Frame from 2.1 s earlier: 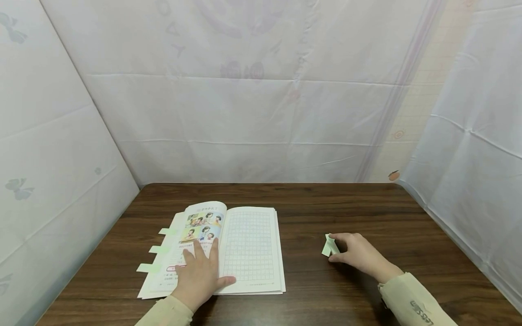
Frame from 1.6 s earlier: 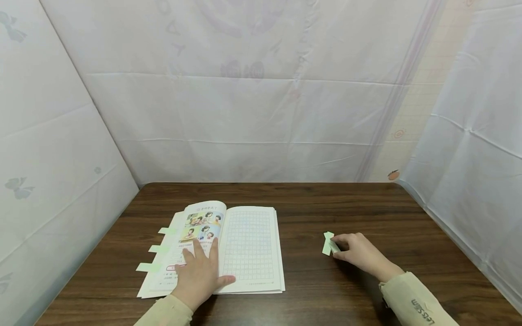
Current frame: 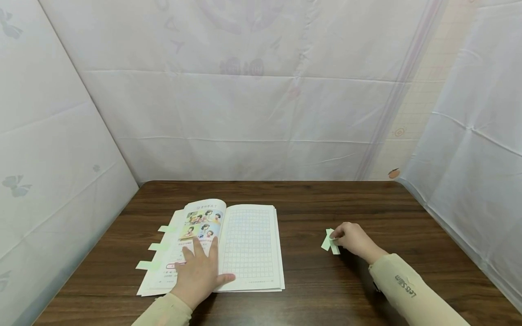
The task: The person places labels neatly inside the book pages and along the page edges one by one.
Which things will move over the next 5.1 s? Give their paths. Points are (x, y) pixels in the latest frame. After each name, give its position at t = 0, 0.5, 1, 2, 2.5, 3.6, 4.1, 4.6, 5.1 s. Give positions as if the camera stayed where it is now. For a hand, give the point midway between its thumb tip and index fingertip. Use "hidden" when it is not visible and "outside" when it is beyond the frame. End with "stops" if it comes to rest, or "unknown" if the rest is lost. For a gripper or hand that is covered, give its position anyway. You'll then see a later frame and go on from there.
light green paper label: (334, 240) (332, 236) (331, 231) (332, 227) (333, 226) (333, 224) (334, 222) stops
light green paper label: (335, 248) (334, 245) (329, 243) stops
right hand: (329, 242) (325, 240) (324, 238) (322, 236) (323, 235) (324, 228) stops

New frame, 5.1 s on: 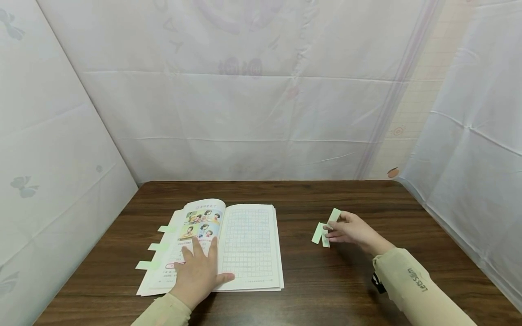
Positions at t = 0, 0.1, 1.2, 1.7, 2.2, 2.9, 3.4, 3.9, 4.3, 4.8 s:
light green paper label: (333, 218) (331, 217) (310, 220) (305, 228) (303, 232) (312, 234) (310, 230) (297, 227) (293, 227) (290, 231)
right hand: (323, 225) (321, 225) (311, 218) (303, 221) (298, 222) (296, 220) (294, 220) (288, 224) (284, 226) (282, 232)

